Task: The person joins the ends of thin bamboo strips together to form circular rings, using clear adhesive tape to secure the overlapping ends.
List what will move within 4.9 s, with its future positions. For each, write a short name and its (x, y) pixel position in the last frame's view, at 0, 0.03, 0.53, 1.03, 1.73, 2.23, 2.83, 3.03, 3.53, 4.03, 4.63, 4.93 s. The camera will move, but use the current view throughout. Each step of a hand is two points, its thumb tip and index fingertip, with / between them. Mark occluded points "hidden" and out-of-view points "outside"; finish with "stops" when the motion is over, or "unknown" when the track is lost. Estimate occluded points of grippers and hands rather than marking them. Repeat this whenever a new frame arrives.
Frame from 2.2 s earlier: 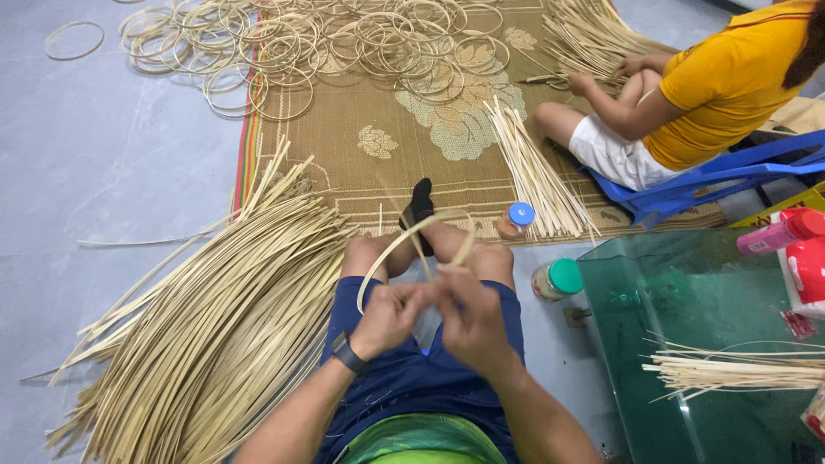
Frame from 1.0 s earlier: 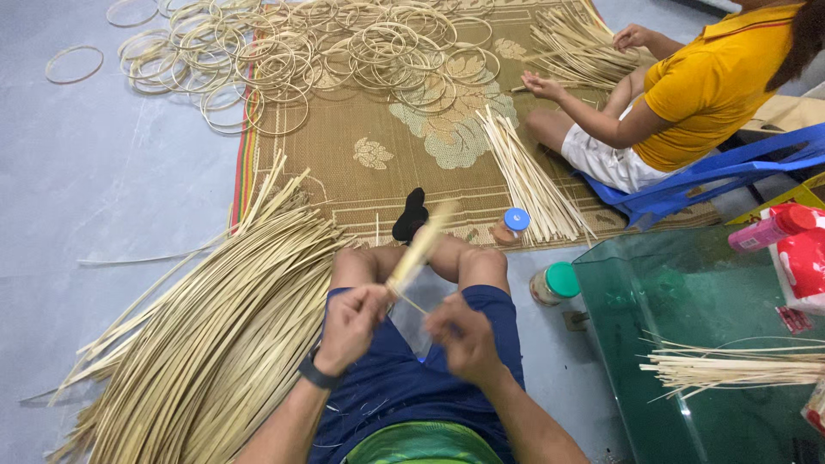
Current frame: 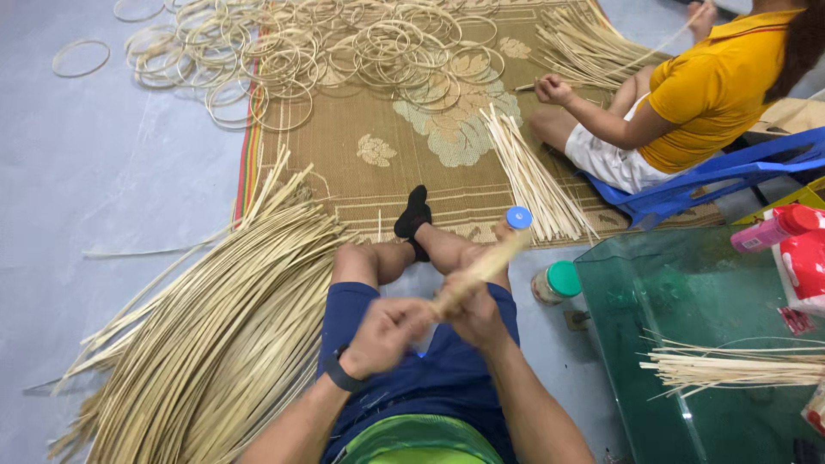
bamboo ring: (480, 273) (489, 298) (392, 228) (416, 242) (370, 347) (370, 365) (413, 278) (435, 293) (433, 290) (480, 264) (426, 291) (453, 341)
thin bamboo binding strip: hidden hidden hidden (410, 246) (362, 290) (369, 276) (381, 266) (425, 272) (427, 296) hidden hidden hidden
left hand: (418, 307)/(430, 314) (429, 322)/(438, 331) (399, 274)/(409, 256) (384, 265)/(377, 248) (384, 288)/(388, 288) (389, 287)/(392, 305) (370, 253)/(369, 251) (422, 284)/(426, 271) (412, 271)/(418, 262) (448, 293)/(444, 294) (415, 266)/(419, 268) (422, 262)/(432, 287)
right hand: (438, 294)/(436, 301) (440, 298)/(437, 305) (415, 285)/(414, 267) (387, 266)/(372, 259) (393, 297)/(392, 293) (398, 292)/(405, 287) (496, 273)/(480, 285) (435, 281)/(439, 309) (429, 329)/(436, 344) (453, 235)/(445, 239) (454, 305)/(442, 303) (427, 296)/(431, 255)

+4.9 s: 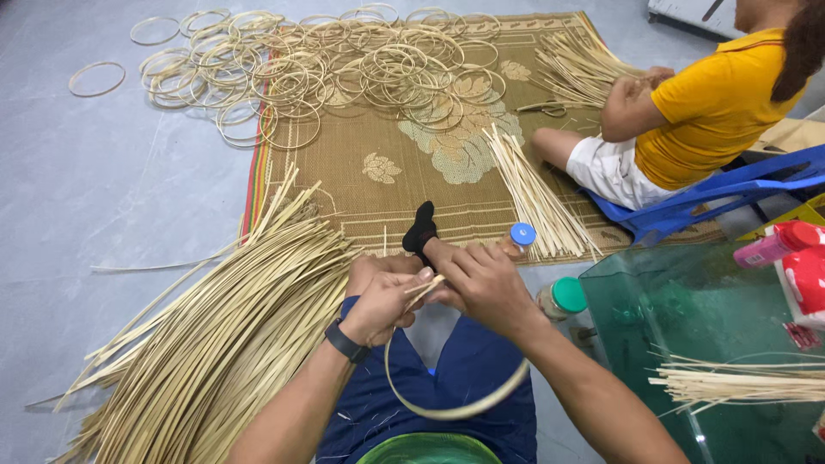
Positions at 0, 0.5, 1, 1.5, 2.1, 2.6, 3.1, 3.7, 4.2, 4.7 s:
bamboo ring: (456, 348) (462, 376) (469, 375) (455, 359) (443, 355) (456, 361) (457, 350) (446, 311) (450, 284) (451, 328)
left hand: (426, 271)/(436, 295) (416, 260)/(418, 315) (405, 261)/(422, 314) (418, 283)/(415, 310) (384, 290)/(383, 314) (412, 293)/(409, 323) (398, 290)/(397, 320) (356, 278)/(378, 289) (359, 281)/(380, 298) (368, 285)/(385, 309)
right hand: (431, 302)/(436, 262) (419, 313)/(433, 290) (418, 304)/(437, 286) (443, 290)/(474, 294) (480, 289)/(492, 307) (446, 294)/(472, 294) (483, 280)/(490, 287) (533, 273)/(508, 283) (549, 270)/(522, 278) (533, 275)/(509, 282)

